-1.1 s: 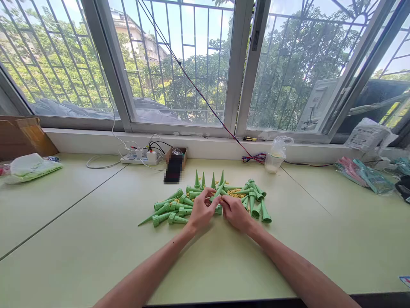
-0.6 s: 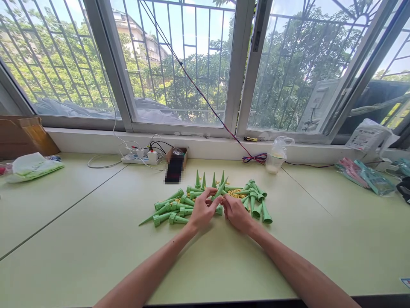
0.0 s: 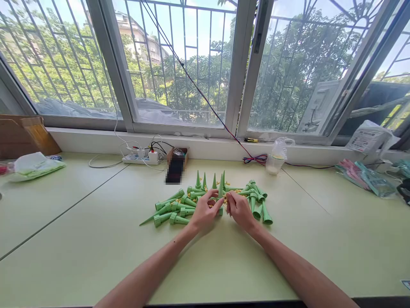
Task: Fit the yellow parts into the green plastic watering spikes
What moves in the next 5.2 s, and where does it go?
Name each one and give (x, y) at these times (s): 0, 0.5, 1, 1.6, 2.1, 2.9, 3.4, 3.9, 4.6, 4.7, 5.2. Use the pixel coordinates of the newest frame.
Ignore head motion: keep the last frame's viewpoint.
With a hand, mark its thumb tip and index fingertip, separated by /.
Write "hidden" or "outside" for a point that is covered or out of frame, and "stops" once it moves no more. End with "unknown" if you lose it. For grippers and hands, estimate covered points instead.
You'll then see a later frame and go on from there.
right hand: (227, 194)/(228, 205) (224, 198)/(222, 194) (225, 197)/(224, 199) (229, 193)/(231, 205) (229, 193)/(232, 206) (224, 196)/(224, 197) (226, 196)/(231, 206) (225, 197)/(224, 197) (226, 196)/(229, 206) (229, 194)/(232, 207) (228, 193)/(228, 202)

